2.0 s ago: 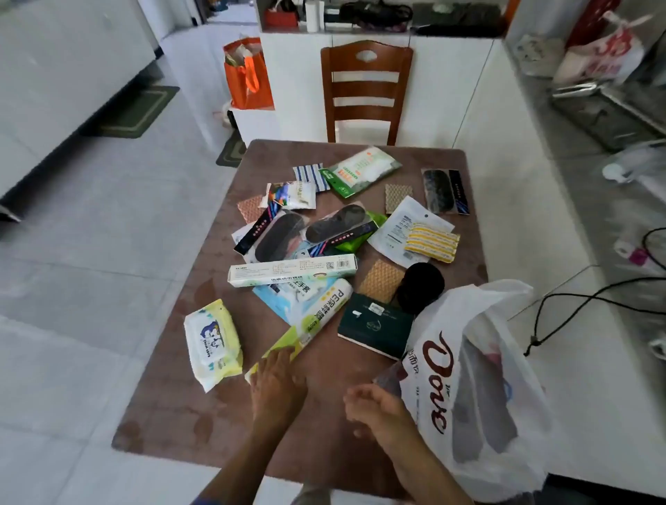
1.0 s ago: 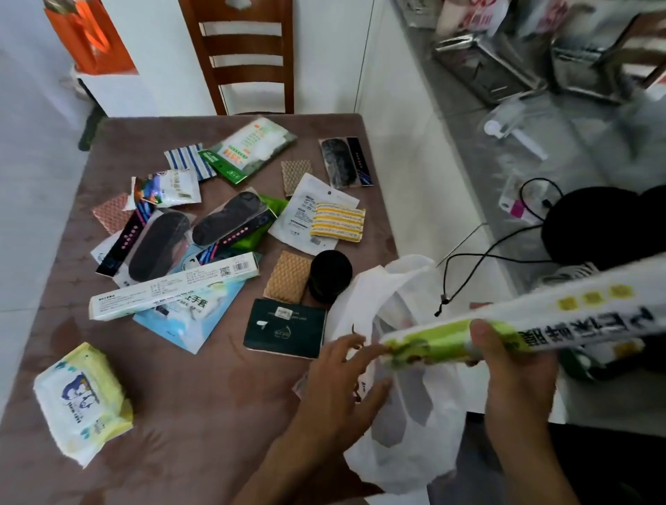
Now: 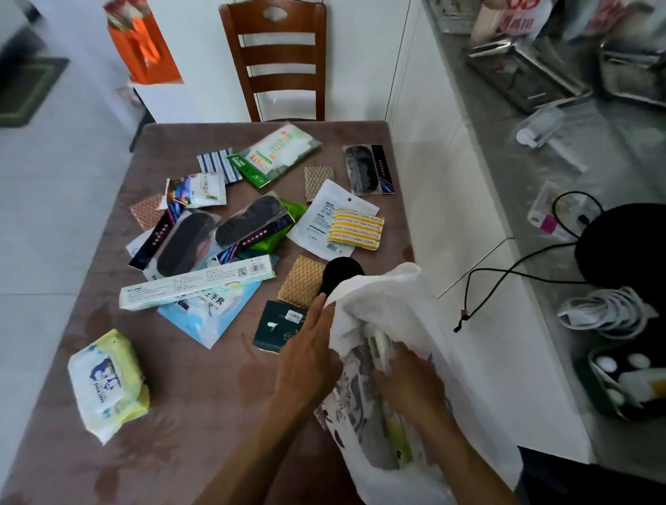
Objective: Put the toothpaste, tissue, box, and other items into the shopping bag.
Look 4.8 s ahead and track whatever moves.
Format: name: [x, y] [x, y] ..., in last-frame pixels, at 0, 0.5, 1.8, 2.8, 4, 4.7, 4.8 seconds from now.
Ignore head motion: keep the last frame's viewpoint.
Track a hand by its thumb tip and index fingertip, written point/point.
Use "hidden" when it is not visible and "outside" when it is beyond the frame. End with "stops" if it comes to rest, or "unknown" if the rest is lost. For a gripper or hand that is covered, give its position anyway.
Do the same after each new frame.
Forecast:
white plastic shopping bag: [411, 390] [352, 373] [388, 417] [408, 406] [360, 407] [419, 398] [423, 403]
green and white cling film roll: [387, 396] [414, 407] stops
long white and green box: [197, 283] [197, 283] [385, 370] [386, 381] [367, 365] stops
yellow wet wipes pack: [108, 384] [108, 384] [108, 384] [108, 384] [221, 316] [383, 389] [371, 375]
left hand: [342, 348]/[339, 295] [224, 302]/[217, 277] [337, 354]/[337, 314] [354, 346]/[355, 299] [223, 371]/[187, 284] [347, 355]/[345, 366] [345, 353]/[344, 367]
right hand: [367, 365]/[387, 357] [322, 313]/[320, 316] [368, 385]/[382, 358] [375, 350]/[383, 348] [192, 376]/[235, 313] [359, 375]/[379, 353] [353, 361]/[370, 344]

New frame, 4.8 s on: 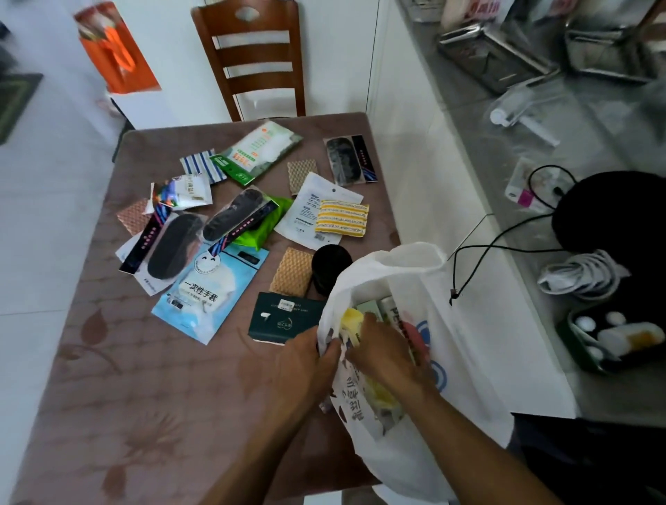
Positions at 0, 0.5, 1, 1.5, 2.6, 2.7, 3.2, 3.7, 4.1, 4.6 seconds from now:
white plastic shopping bag: [411, 370] [403, 369] [403, 369] [403, 369] [413, 389] [406, 387] [386, 380] [384, 388] [384, 388] [396, 374]
yellow wet wipes pack: [364, 354] [366, 341] stops
dark green box: [285, 319] [285, 319] [297, 321] [337, 366] [378, 421] [376, 417] [384, 418] [387, 425] stops
gray-purple sponge: [312, 375] [312, 375] [312, 375] [312, 375] [312, 375] [312, 375] [312, 375] [324, 380] [343, 319] [396, 388]
left hand: [335, 331]/[336, 344] [297, 312]/[299, 325] [281, 335]/[277, 292] [303, 399]/[327, 297] [344, 388]/[354, 399] [332, 387]/[338, 402] [342, 381]/[345, 395] [327, 373]/[315, 378] [333, 327]/[331, 320] [355, 302]/[368, 258]
right hand: [345, 342]/[361, 324] [368, 326]/[371, 327] [307, 319]/[310, 330] [372, 322]/[354, 302] [366, 439]/[391, 372] [361, 419]/[392, 363] [368, 401]/[389, 388] [385, 373]/[384, 375] [362, 346]/[372, 303] [412, 383]/[402, 377]

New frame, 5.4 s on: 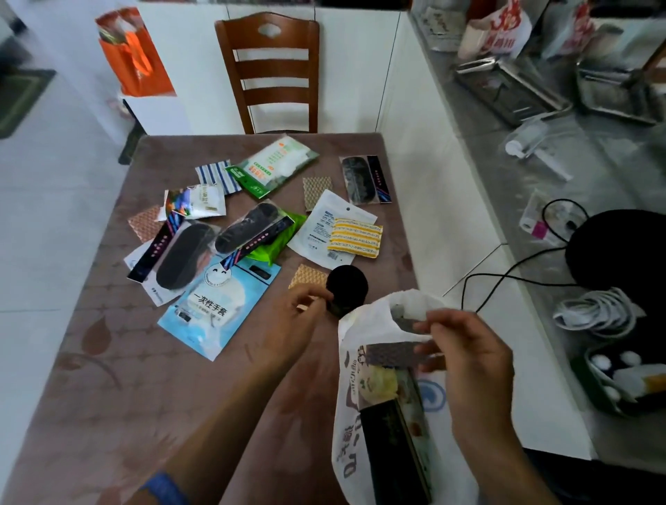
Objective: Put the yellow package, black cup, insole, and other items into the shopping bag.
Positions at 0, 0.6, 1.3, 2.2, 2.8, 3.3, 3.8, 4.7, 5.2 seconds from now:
white plastic shopping bag: [401, 401] [397, 406] [397, 406] [397, 406] [400, 406] [414, 403] [379, 365] [379, 365] [416, 431]
yellow striped sponge: [356, 237] [352, 234] [437, 229] [416, 328] stops
golden woven sponge: [308, 280] [311, 287] [308, 292] [391, 402] [402, 371] [407, 376] [375, 365] [375, 365] hidden
blue disposable gloves packet: [218, 304] [218, 304] [218, 304] [218, 304] [218, 304] [218, 304] [218, 304] [283, 355] [444, 400]
left hand: [323, 298]/[337, 296] [312, 312]/[295, 283] [315, 328]/[294, 294] [375, 428]/[382, 388] [379, 335]/[405, 296] [371, 337]/[394, 315] [226, 343]/[221, 326] [265, 411]/[263, 392] [376, 404]/[374, 351]
right hand: [432, 325]/[421, 321] [364, 237]/[361, 224] [454, 247]/[455, 242] [405, 423]/[400, 399] [407, 382]/[403, 374] [414, 371]/[405, 401] [240, 357]/[248, 336] [295, 361]/[308, 344] [443, 431]/[448, 411]

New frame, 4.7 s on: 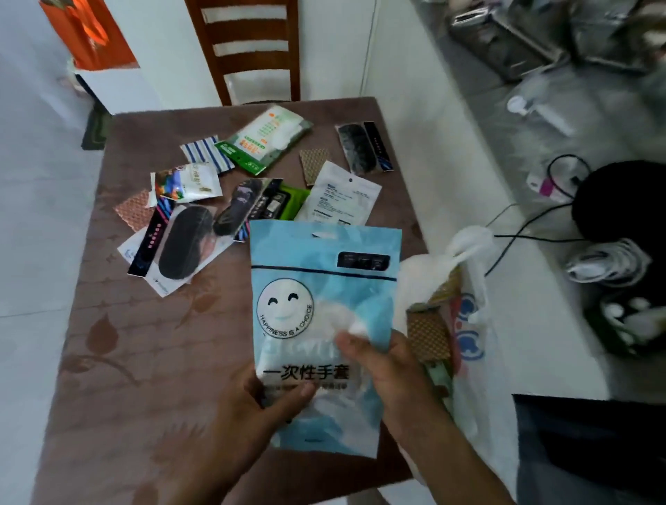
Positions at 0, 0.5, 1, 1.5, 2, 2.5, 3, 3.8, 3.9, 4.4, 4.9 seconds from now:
white plastic shopping bag: [458, 344] [470, 399] [477, 385] [464, 365] [420, 371] [390, 344] [404, 358] [407, 385] [412, 390] [430, 374] [426, 365]
blue disposable gloves packet: [323, 335] [485, 364] [445, 380] [412, 366] stops
black cylindrical roll: [363, 260] [363, 260] [363, 260] [363, 260] [363, 260] [363, 260] [331, 256] [521, 384] [503, 405] [470, 349] [351, 370]
left hand: [319, 394]/[313, 376] [418, 373]/[410, 322] [402, 369]/[398, 312] [362, 337]/[364, 271] [359, 353]/[374, 333] [344, 269]/[353, 231] [336, 280]/[319, 233] [393, 448]/[367, 448] [381, 426]/[387, 461] [364, 401]/[375, 421] [356, 398]/[345, 426]
right hand: [350, 340]/[354, 322] [487, 392]/[488, 373] [481, 359]/[492, 329] [519, 336]/[530, 368] [481, 294]/[482, 281] [410, 248]/[413, 233] [462, 307]/[465, 282] [526, 442]/[474, 351] [519, 459]/[465, 364] [439, 359]/[460, 325] [380, 337]/[387, 327]

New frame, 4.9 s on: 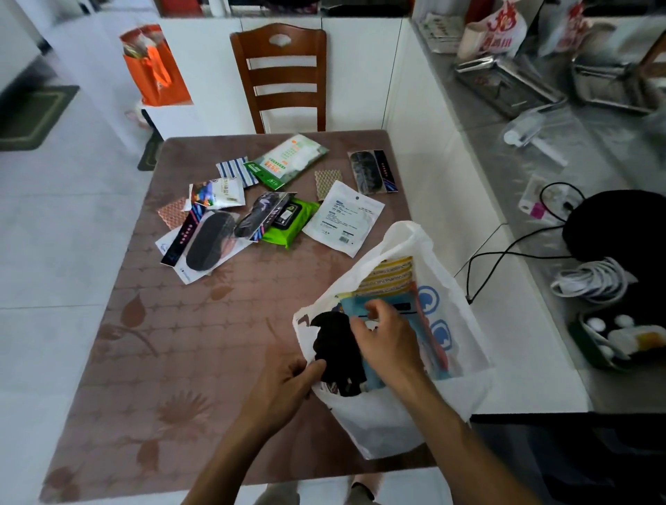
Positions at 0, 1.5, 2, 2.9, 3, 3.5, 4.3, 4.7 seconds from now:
white plastic shopping bag: [393, 344] [373, 365] [373, 365] [373, 365] [373, 365] [373, 365] [375, 369] [371, 357]
packaged black eye mask: [202, 239] [208, 237] [207, 225] [393, 353] [390, 356] [362, 371] hidden hidden
packaged black eye mask: [262, 214] [259, 211] [233, 209] [534, 416] [505, 415] [396, 343] [378, 341] [378, 341]
left hand: [325, 356]/[316, 386] [196, 259]/[194, 263] [209, 248]/[189, 203] [372, 375]/[375, 335] [382, 360]/[367, 312] [355, 369]/[341, 370] [343, 335]/[339, 329] [327, 303]/[333, 243]
right hand: [353, 314]/[363, 309] [246, 226]/[243, 231] [214, 226]/[210, 205] [641, 483]/[565, 421] [593, 463]/[529, 415] [420, 355]/[424, 355] [400, 366]/[400, 371] [381, 356]/[369, 324]

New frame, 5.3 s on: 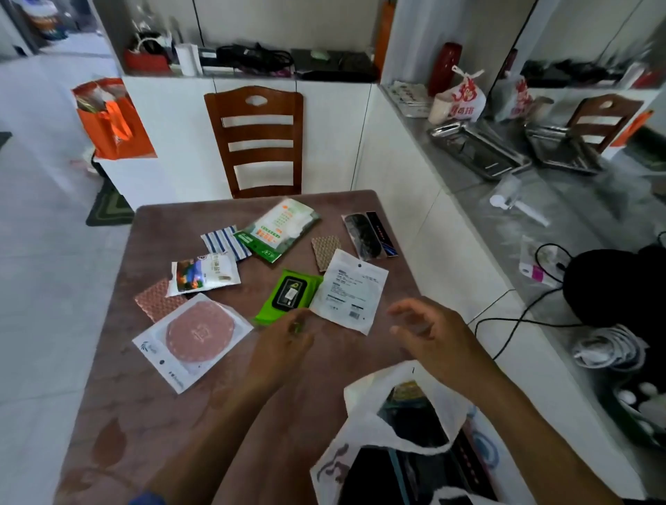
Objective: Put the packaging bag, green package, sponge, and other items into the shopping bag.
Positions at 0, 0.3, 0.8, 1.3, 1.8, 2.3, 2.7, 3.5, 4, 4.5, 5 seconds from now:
white plastic shopping bag: [416, 443] [416, 443] [416, 443] [416, 443] [416, 443] [416, 443] [416, 443] [401, 438] [384, 441] [396, 444] [393, 449]
packaged black eye mask: [369, 235] [369, 235] [367, 234] [358, 234] [392, 234] [404, 359] outside outside stops
white printed packet: [350, 291] [350, 291] [358, 286] [358, 285] [324, 302] [220, 433] outside outside outside outside outside
left hand: [316, 333]/[312, 312] [344, 308]/[335, 293] [357, 302]/[329, 268] [345, 297]/[341, 293] [314, 331]/[306, 325] [227, 435]/[222, 415] [270, 495]/[268, 475] outside outside [359, 494]/[325, 479] [370, 470]/outside
right hand: [392, 327]/[385, 316] [393, 264]/[390, 257] [377, 243]/[390, 239] [361, 252]/[365, 256] [395, 235]/[393, 241] [470, 386]/[472, 380] outside outside outside outside outside

